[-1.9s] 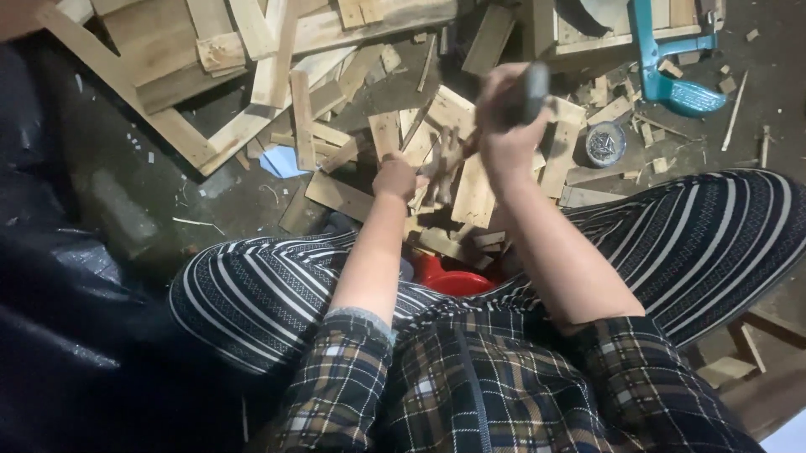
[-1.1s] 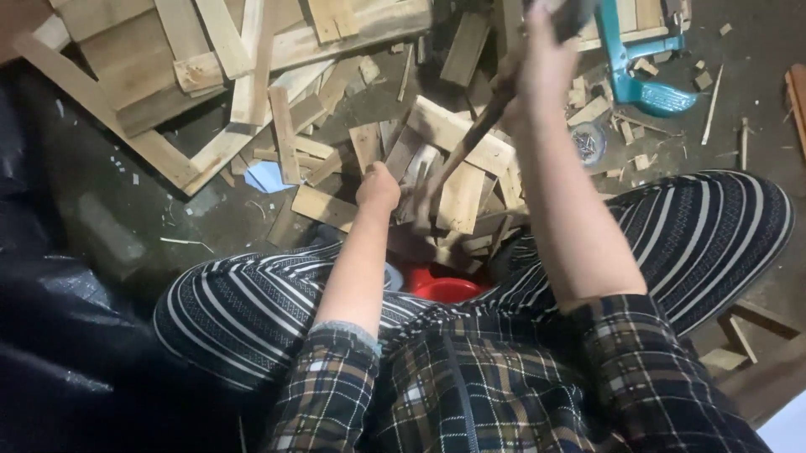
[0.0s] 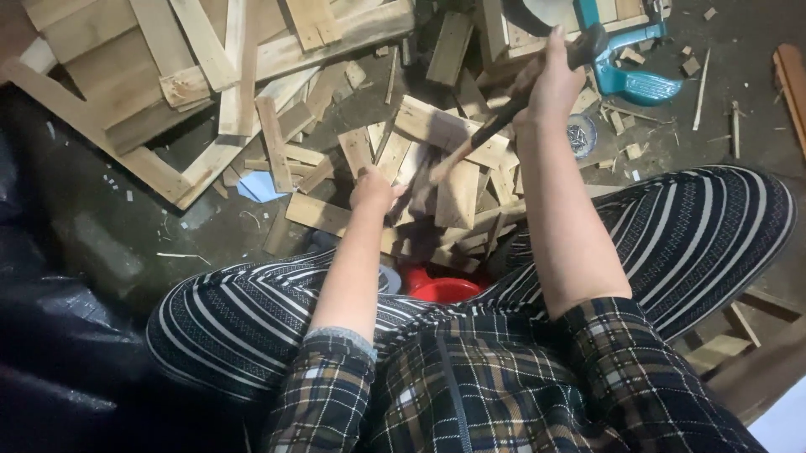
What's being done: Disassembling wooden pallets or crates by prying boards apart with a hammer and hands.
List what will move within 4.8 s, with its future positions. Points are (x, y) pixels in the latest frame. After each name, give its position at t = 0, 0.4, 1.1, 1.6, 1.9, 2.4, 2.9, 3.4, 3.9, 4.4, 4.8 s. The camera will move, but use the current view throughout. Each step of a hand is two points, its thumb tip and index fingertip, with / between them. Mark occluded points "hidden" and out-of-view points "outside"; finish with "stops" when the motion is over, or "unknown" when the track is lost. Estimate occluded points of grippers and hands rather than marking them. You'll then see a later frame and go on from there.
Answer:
claw hammer with black grip: (485, 132) (498, 137) (471, 156) (485, 126) (472, 140) (478, 144) (487, 94) (439, 141) (449, 151) (455, 156) (458, 131)
nailed wooden crate section: (435, 154) (431, 154) (430, 152) (433, 152) (429, 146) (432, 151) (434, 151) (427, 150) (421, 153) (443, 181) (434, 161)
left hand: (401, 189)/(371, 177) (408, 188)/(375, 177) (407, 185)/(372, 175) (405, 185)/(369, 177) (406, 184)/(373, 178) (405, 187)/(375, 180) (406, 189)/(372, 181) (410, 183)/(374, 178) (388, 186)/(362, 168) (441, 58)/(438, 28) (519, 24)/(511, 51)
right hand: (560, 32)/(547, 53) (550, 9)/(546, 24) (504, 41)/(503, 65) (550, 7)/(545, 12) (491, 64)/(497, 67) (519, 68)/(507, 66) outside (417, 85)/(435, 89) (423, 100)/(445, 100) (455, 105)/(455, 51) (456, 187)/(460, 161)

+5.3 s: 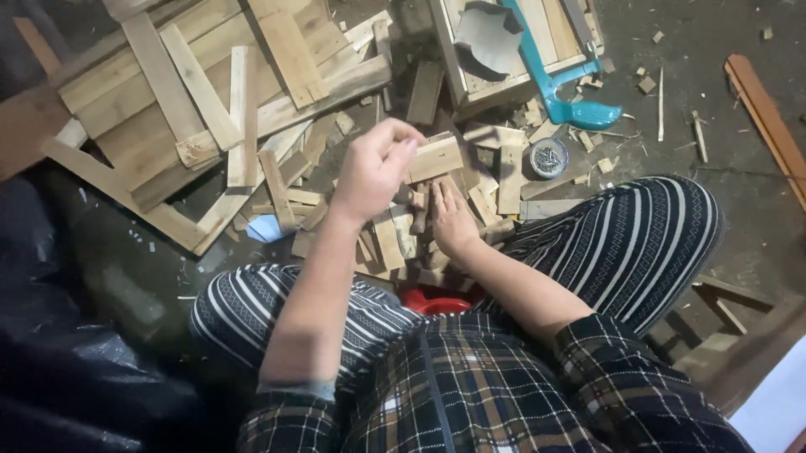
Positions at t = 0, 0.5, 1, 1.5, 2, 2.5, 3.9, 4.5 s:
claw hammer with black grip: (401, 186) (386, 177) (374, 169) (340, 169) (342, 168) (366, 153) (222, 186) (249, 235)
nailed wooden crate section: (409, 191) (403, 181) (395, 188) (397, 195) (397, 192) (404, 180) (381, 179) (393, 186)
left hand: (409, 143)/(422, 140) (424, 163)/(440, 162) (376, 123)/(379, 143) (301, 117)/(324, 147) (305, 118)/(326, 144) (331, 103)/(348, 124) (201, 150)/(211, 149) (198, 221)/(221, 234)
right hand: (437, 222)/(436, 196) (437, 219)/(433, 195) (431, 207)/(437, 174) (438, 204)/(436, 180) (444, 204)/(436, 181) (447, 202)/(435, 175) (426, 182)/(418, 162) (426, 238)/(414, 233)

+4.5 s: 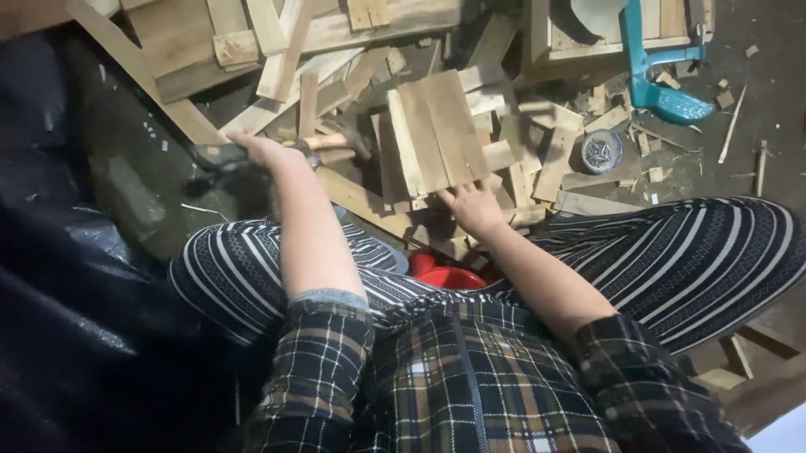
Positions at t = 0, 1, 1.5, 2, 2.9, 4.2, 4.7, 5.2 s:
claw hammer with black grip: (280, 151) (293, 180) stops
nailed wooden crate section: (437, 136) (414, 137) (424, 151) (427, 148) (412, 128) (356, 119) (388, 114) (409, 118)
wide cracked brown board: (456, 126) (431, 131) (437, 149) (437, 148) hidden hidden hidden hidden
short pale wooden panel: hidden (471, 174) (514, 149) (512, 147) (468, 155) (474, 132) (489, 142) (489, 142)
left hand: (228, 125)/(246, 147) (384, 171)/(381, 161) (414, 150)/(363, 138) (451, 173)/(388, 138) (428, 142)/(397, 119) (357, 136)/(350, 118) (393, 121)/(382, 115) (414, 133)/(411, 124)
right hand: (456, 198)/(445, 190) (473, 176)/(485, 142) (470, 200)/(491, 176) (469, 211)/(500, 173) (484, 166)/(483, 147) (525, 134)/(521, 131) (417, 201)/(429, 134) (434, 176)/(437, 145)

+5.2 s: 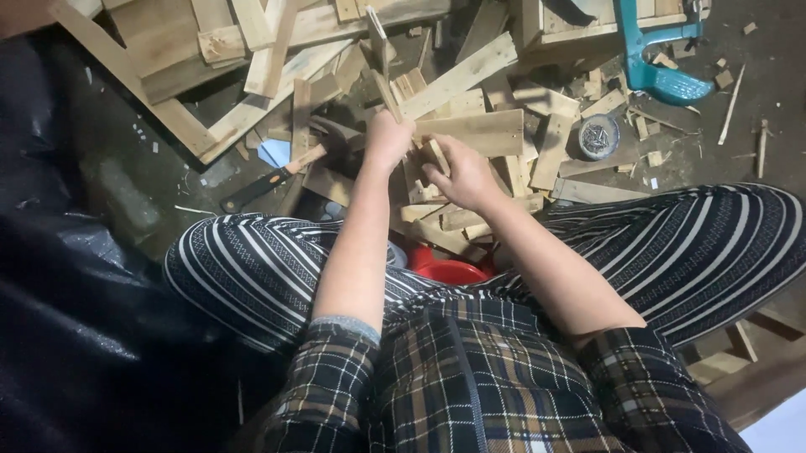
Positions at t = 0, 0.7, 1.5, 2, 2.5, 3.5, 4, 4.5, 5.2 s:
nailed wooden crate section: (401, 113) (408, 120) (441, 114) (442, 121) (438, 117) (430, 134) (432, 139) (427, 142) (414, 140)
wide cracked brown board: hidden (430, 107) (453, 122) (453, 128) (457, 103) (456, 112) (469, 121) (470, 127) (471, 127)
left hand: (406, 128)/(403, 119) (370, 78)/(333, 82) (458, 98)/(426, 83) (457, 95)/(424, 92) (426, 65)/(406, 84) (429, 71)/(402, 83) (437, 74)/(408, 87) (435, 77)/(406, 90) (411, 73)/(388, 78)
right hand: (427, 171)/(429, 139) (481, 152)/(475, 149) (476, 127)/(474, 82) (476, 127)/(472, 95) (443, 132)/(514, 67) (441, 146)/(483, 83) (435, 137)/(491, 74) (443, 150)/(488, 91) (462, 120)/(493, 110)

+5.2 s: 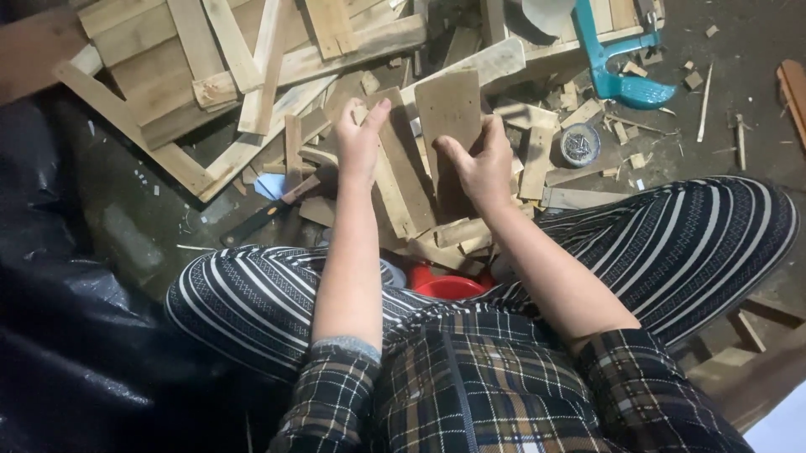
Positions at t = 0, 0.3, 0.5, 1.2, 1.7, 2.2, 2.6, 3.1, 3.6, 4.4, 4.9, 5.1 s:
claw hammer with black grip: (277, 206) (277, 206) (277, 206) (277, 206) (277, 206) (277, 206) (277, 206) (277, 206) (277, 206) (288, 208) (212, 135) (286, 79)
nailed wooden crate section: (398, 161) (393, 164) (395, 163) (383, 150) (362, 142) (324, 138) (356, 144) (392, 153) (398, 167) stops
wide cracked brown board: (453, 145) (456, 147) (471, 136) (508, 105) (512, 118) (472, 195) (456, 230) (456, 230) (456, 230) (456, 230) hidden hidden
left hand: (387, 100)/(367, 106) (384, 98)/(362, 102) (381, 97)/(356, 101) (340, 96)/(335, 103) (328, 99)/(314, 105) (269, 103)/(268, 110) (298, 98)/(294, 102) (346, 107)/(324, 118) (168, 157)/(147, 144) (277, 208)/(274, 204) (247, 146)/(237, 134) (343, 75)/(336, 75)
right hand: (438, 139)/(467, 128) (459, 123)/(470, 113) (476, 113)/(482, 108) (537, 95)/(543, 99) (536, 95)/(525, 103) (477, 185)/(476, 181) (455, 161)/(458, 147) (450, 166)/(455, 161) (448, 185)/(454, 185) (458, 176)/(461, 167) (355, 172)/(350, 102) (359, 131)/(357, 108)

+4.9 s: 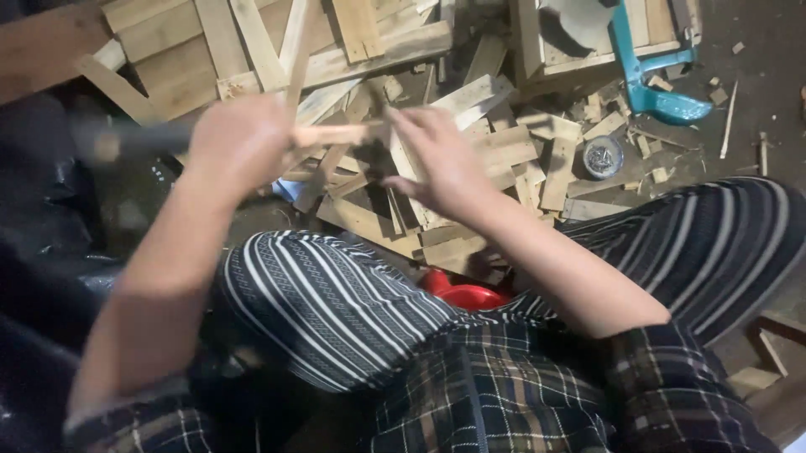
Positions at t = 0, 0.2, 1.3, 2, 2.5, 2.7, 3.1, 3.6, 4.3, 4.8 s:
claw hammer with black grip: (252, 136) (338, 81) (415, 77) (404, 68) (417, 98) (424, 115) (434, 95) (427, 115) (416, 134) (409, 137)
nailed wooden crate section: (422, 170) (422, 170) (422, 170) (422, 170) (422, 170) (422, 170) (415, 167) (410, 174) (403, 178) (401, 175)
left hand: (285, 148)/(275, 136) (405, 79)/(398, 79) (410, 151)/(397, 128) (411, 148)/(401, 127) (412, 155)/(404, 129) (414, 157)/(405, 128) (400, 99)/(394, 106) (393, 92)/(392, 104) (398, 95)/(391, 109) (391, 98)/(383, 102)
right hand: (393, 176)/(395, 106) (402, 135)/(401, 112) (384, 20)/(393, 33) (375, 58)/(382, 63) (391, 62)/(408, 62) (402, 85)/(418, 80) (423, 67)/(439, 56) (403, 110)/(416, 102) (399, 148)/(402, 128) (385, 158)/(394, 151)

